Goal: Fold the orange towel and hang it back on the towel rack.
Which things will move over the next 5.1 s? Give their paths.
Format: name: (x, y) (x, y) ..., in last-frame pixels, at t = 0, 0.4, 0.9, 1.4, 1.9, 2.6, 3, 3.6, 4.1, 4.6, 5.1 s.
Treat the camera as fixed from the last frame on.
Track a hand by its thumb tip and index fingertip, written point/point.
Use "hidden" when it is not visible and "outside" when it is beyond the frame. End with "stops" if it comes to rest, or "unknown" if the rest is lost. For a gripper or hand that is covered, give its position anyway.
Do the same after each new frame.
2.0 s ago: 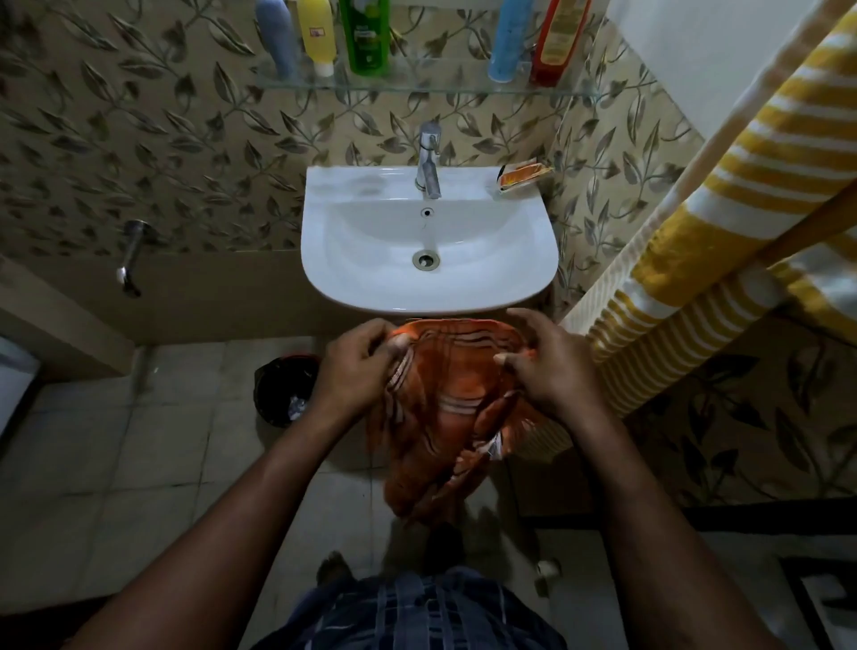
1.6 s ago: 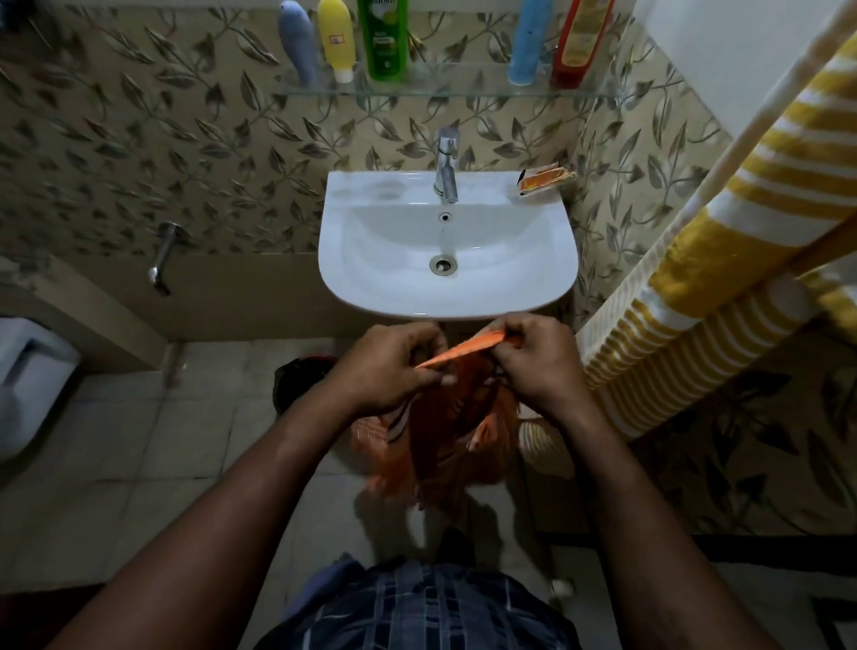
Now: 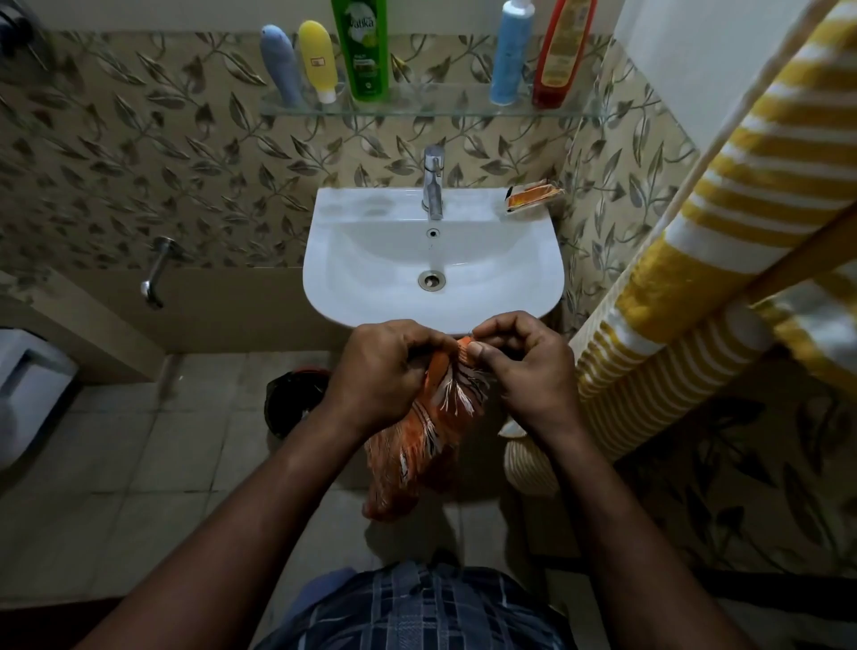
orange plaid towel: (422, 436) (446, 429) (466, 442) (446, 451) (444, 446) (450, 439) (431, 447) (425, 438) (436, 436) (420, 453) (429, 441)
left hand: (436, 354)/(453, 337) (455, 351)/(447, 357) (466, 373)/(450, 365) (470, 372)/(465, 362) (460, 371)/(453, 363) (461, 369)/(462, 369) (453, 363)/(449, 364) (445, 362)/(441, 361) (437, 389)/(436, 389) (461, 379)/(469, 377) (447, 379)/(444, 382)
right hand: (472, 349)/(479, 335) (466, 357)/(479, 348) (472, 363)/(492, 360) (485, 360)/(512, 358) (475, 369)/(496, 369) (477, 350)/(514, 355) (487, 344)/(502, 321) (453, 367)/(459, 344) (459, 314)/(463, 314) (478, 303)/(480, 304) (493, 297)/(502, 299)

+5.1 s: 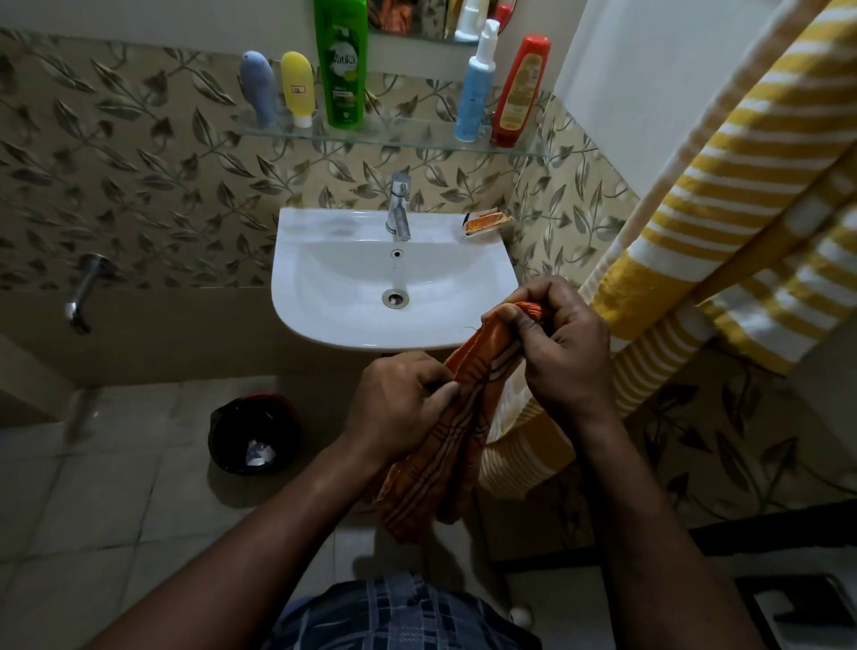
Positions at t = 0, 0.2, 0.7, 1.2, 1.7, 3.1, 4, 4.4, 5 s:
orange plaid towel: (449, 436) (442, 425) (424, 440) (408, 482) (387, 484) (410, 458) (418, 445) (431, 446) (429, 433)
left hand: (456, 379)/(451, 383) (434, 365)/(428, 373) (407, 379)/(412, 374) (404, 403)/(408, 411) (402, 396)/(406, 402) (420, 387)/(427, 371) (426, 380)/(427, 373) (435, 383)/(423, 386) (437, 388)/(432, 386)
right hand: (506, 302)/(511, 304) (519, 304)/(519, 308) (502, 316)/(505, 319) (489, 369)/(493, 367) (473, 400)/(454, 380) (486, 340)/(466, 321) (506, 341)/(488, 324) (510, 337)/(493, 320) (522, 337)/(506, 323)

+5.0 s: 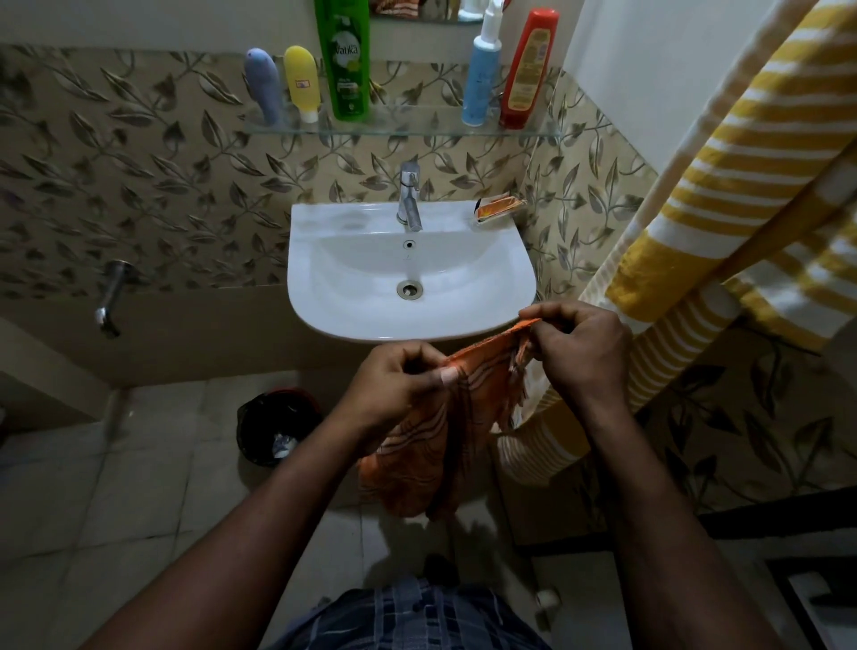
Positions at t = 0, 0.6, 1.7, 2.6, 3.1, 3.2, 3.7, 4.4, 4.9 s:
orange plaid towel: (449, 422) (423, 432) (421, 374) (383, 351) (424, 337) (428, 336) (435, 354) (443, 371) (422, 398)
left hand: (454, 377)/(450, 375) (461, 343)/(463, 336) (417, 322)/(413, 311) (389, 299)/(398, 288) (423, 278)/(419, 289) (424, 275)/(417, 284) (433, 299)/(434, 299) (394, 304)/(398, 309) (445, 330)/(451, 322)
right hand: (538, 323)/(522, 309) (469, 342)/(456, 329) (478, 266)/(461, 250) (439, 260)/(424, 246) (482, 248)/(467, 236) (487, 252)/(472, 240) (491, 297)/(475, 276) (529, 330)/(523, 323) (456, 337)/(438, 315)

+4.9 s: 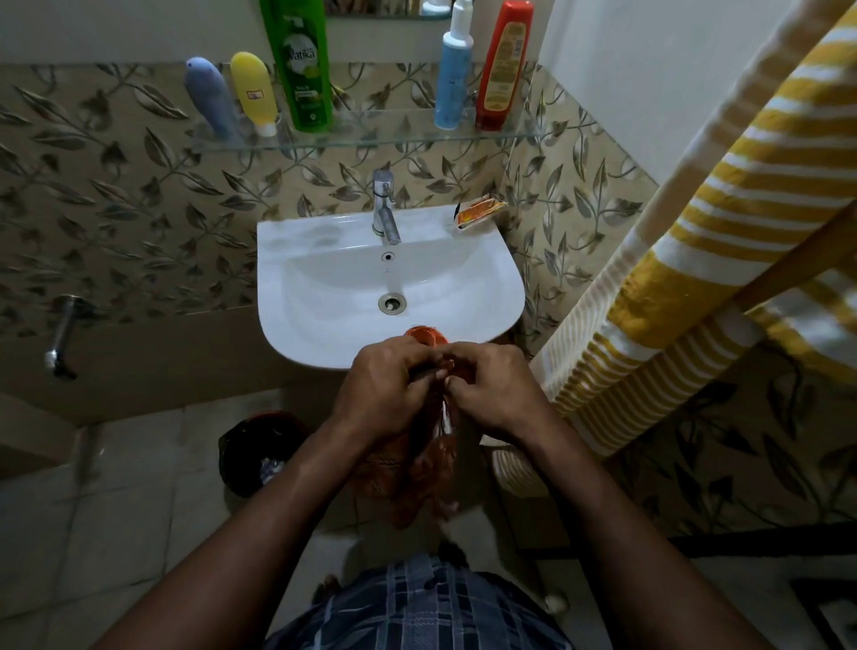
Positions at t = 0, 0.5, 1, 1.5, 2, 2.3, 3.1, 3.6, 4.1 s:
orange plaid towel: (418, 449) (436, 413) (443, 402) (432, 404) (427, 402) (436, 406) (443, 421) (446, 407) (443, 403)
left hand: (438, 370)/(443, 360) (414, 375)/(411, 367) (435, 340)/(431, 325) (414, 355)/(424, 341) (399, 358)/(404, 354) (438, 352)/(434, 341) (468, 358)/(460, 343) (438, 346)/(445, 348) (428, 353)/(435, 349)
right hand: (450, 376)/(429, 351) (475, 331)/(460, 318) (479, 325)/(464, 316) (483, 327)/(468, 314) (491, 321)/(474, 308) (478, 322)/(463, 312) (491, 324)/(472, 308) stops

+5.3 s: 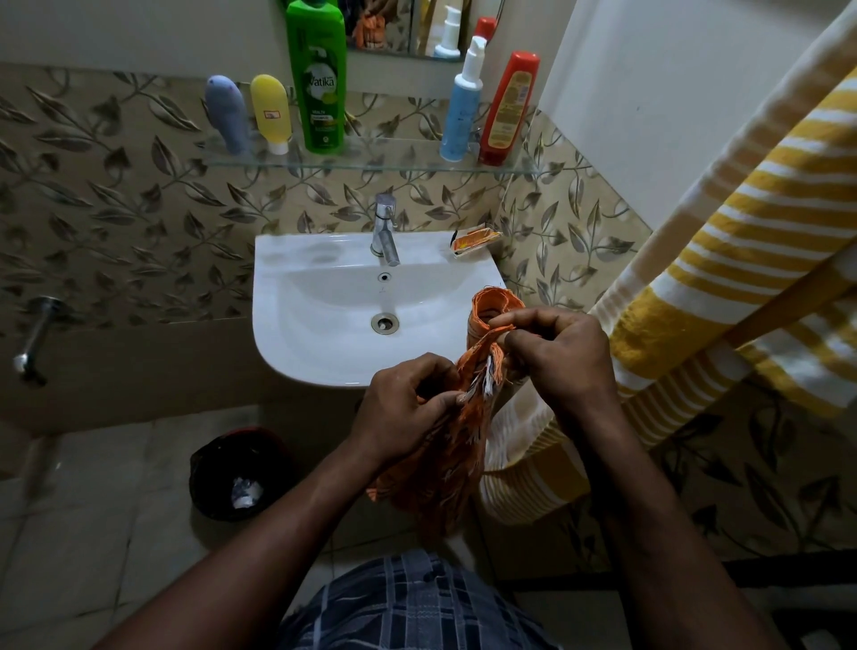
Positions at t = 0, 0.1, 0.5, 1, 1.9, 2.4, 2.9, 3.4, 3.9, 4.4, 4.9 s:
orange plaid towel: (455, 429) (455, 428) (453, 426) (453, 419) (456, 418) (440, 429) (438, 424) (456, 418) (425, 479) (447, 456) (476, 405)
left hand: (460, 391)/(455, 380) (458, 388)/(453, 380) (455, 389)/(445, 374) (451, 369)/(439, 373) (440, 368)/(442, 362) (442, 380)/(430, 388) (429, 369)/(431, 346) (417, 367)/(415, 377) (451, 402)/(454, 401) (434, 441)/(419, 433) (465, 426)/(475, 388)
right hand: (510, 338)/(495, 323) (512, 339)/(495, 323) (509, 337)/(494, 322) (514, 334)/(498, 320) (517, 339)/(502, 324) (522, 352)/(504, 340) (524, 354)/(510, 346) (539, 385)/(531, 376) (459, 412)/(444, 399) (499, 380)/(489, 371) (514, 369)/(505, 357)

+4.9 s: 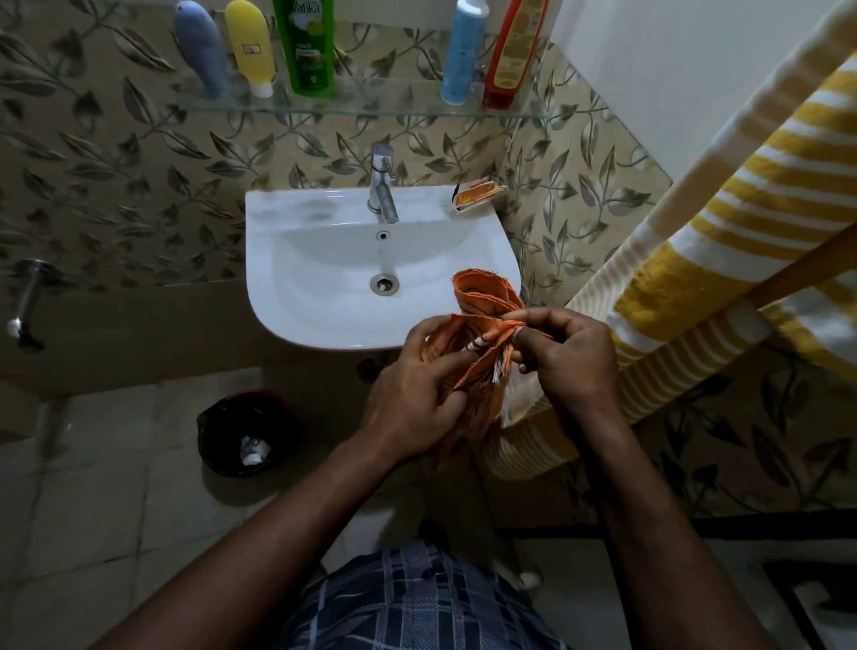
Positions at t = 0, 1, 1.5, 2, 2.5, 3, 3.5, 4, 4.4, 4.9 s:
orange plaid towel: (479, 369) (463, 403) (457, 372) (430, 384) (439, 390) (419, 441) (444, 415) (463, 400) (429, 441) (432, 427)
left hand: (467, 390)/(478, 352) (466, 341)/(461, 349) (443, 330)/(426, 343) (423, 321)/(423, 325) (394, 322)/(397, 340) (457, 359)/(450, 356) (448, 369)/(435, 376) (446, 363)/(440, 370) (466, 352)/(460, 352) (430, 384)/(432, 375)
right hand: (519, 331)/(510, 319) (523, 315)/(515, 304) (523, 314)/(514, 306) (502, 323)/(493, 315) (526, 356)/(501, 344) (453, 362)/(451, 355) (493, 340)/(488, 336) (526, 336)/(520, 330) (466, 380)/(453, 343) (487, 359)/(477, 352)

